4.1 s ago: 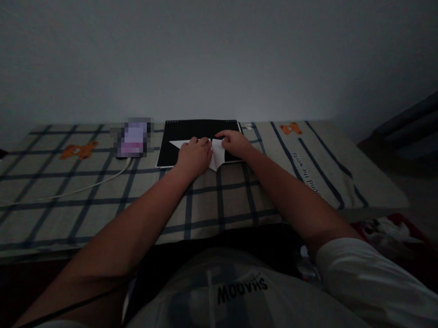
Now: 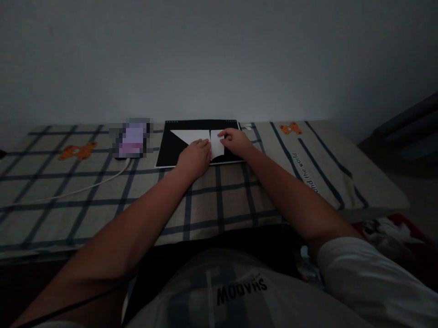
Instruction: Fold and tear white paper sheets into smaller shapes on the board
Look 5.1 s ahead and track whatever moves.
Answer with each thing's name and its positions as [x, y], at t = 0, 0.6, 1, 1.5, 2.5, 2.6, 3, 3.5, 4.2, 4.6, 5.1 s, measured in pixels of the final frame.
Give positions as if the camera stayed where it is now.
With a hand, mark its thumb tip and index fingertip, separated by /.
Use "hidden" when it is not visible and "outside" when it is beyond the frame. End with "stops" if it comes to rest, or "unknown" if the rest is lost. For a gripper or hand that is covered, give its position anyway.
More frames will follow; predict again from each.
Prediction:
white rectangular paper strip: [218, 143] [218, 143] [216, 140] [217, 140] [216, 138] [217, 139] [217, 138] [217, 139] [217, 138] [215, 136] [215, 135]

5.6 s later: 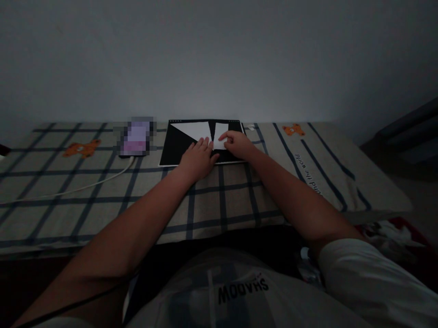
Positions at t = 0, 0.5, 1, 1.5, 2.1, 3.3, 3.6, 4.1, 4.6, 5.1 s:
white rectangular paper strip: [220, 136] [221, 133] [222, 132] [224, 132] [224, 126] [199, 132] [210, 134] [213, 138] stops
left hand: [218, 155]/[212, 142] [218, 155]/[212, 141] [218, 156]/[213, 143] [218, 156]/[213, 144] [218, 156]/[217, 147] [195, 131]/[193, 128] [204, 137]/[204, 136] [211, 141]/[208, 140] [209, 142]/[207, 146] [210, 141]/[207, 147]
right hand: [228, 145]/[219, 141] [226, 143]/[221, 139] [226, 142]/[222, 138] [228, 143]/[223, 140] [230, 140]/[225, 134] [211, 147]/[206, 148] [216, 136]/[218, 138] [216, 135]/[218, 134] [217, 133]/[218, 136] [217, 132]/[219, 138]

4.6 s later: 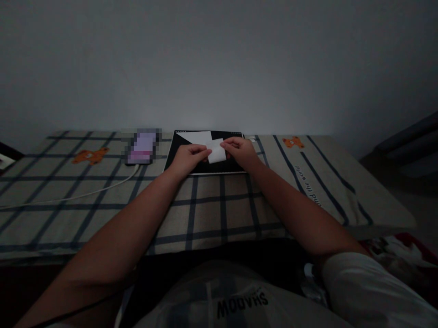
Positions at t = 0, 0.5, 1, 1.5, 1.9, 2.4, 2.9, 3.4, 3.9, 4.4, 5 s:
white rectangular paper strip: [216, 150] [216, 151] [217, 151] [216, 158] [215, 159] [212, 149] [211, 148] [211, 148] [212, 146] [211, 145] [209, 141]
left hand: [213, 152]/[210, 156] [213, 152]/[210, 157] [213, 152]/[210, 158] [211, 150]/[209, 149] [210, 151]/[209, 152] [204, 142]/[204, 143] [203, 142]/[203, 143] [201, 141]/[202, 142] [201, 141]/[201, 143] [199, 140]/[199, 142] [199, 139]/[198, 141]
right hand: [220, 145]/[221, 147] [220, 143]/[222, 149] [221, 144]/[221, 150] [217, 150]/[219, 153] [216, 150]/[217, 155] [216, 150]/[218, 152] [215, 149]/[219, 150] [212, 151]/[215, 151] [211, 151]/[219, 154] [212, 152]/[219, 153] [214, 148]/[218, 147]

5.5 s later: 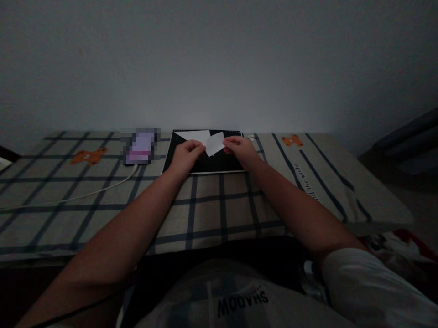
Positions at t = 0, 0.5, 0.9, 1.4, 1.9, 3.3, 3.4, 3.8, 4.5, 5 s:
white rectangular paper strip: [214, 144] [217, 152] [220, 153] [213, 151] [213, 155] [214, 150] [214, 149] [213, 149] [212, 153] [211, 154]
left hand: [205, 147]/[202, 150] [206, 154]/[212, 148] [213, 161]/[215, 158] [210, 152]/[207, 139] [211, 151]/[207, 152] [213, 152]/[209, 154] [214, 153]/[210, 155] [212, 153]/[207, 157] [211, 151]/[208, 153] [211, 149]/[209, 148]
right hand: [220, 141]/[222, 142] [223, 148]/[224, 147] [224, 149]/[223, 149] [218, 151]/[217, 151] [216, 152]/[217, 157] [215, 151]/[218, 152] [216, 150]/[219, 152] [215, 151]/[218, 153] [214, 155]/[217, 152] [214, 155]/[217, 153]

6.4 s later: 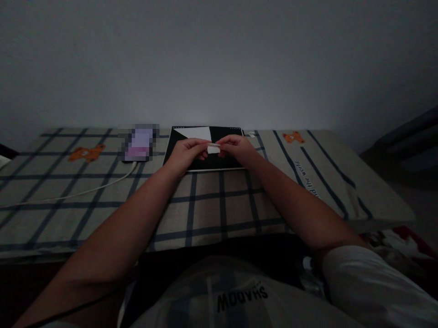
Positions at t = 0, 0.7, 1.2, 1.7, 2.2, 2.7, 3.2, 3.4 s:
left hand: [210, 145]/[210, 145] [213, 152]/[211, 145] [213, 149]/[211, 142] [215, 150]/[209, 154] [212, 146]/[208, 152] [211, 149]/[210, 148] stops
right hand: [216, 147]/[216, 145] [214, 147]/[214, 147] [214, 148]/[214, 149] [213, 149]/[214, 152] [212, 150]/[213, 152] [214, 155]/[218, 160] stops

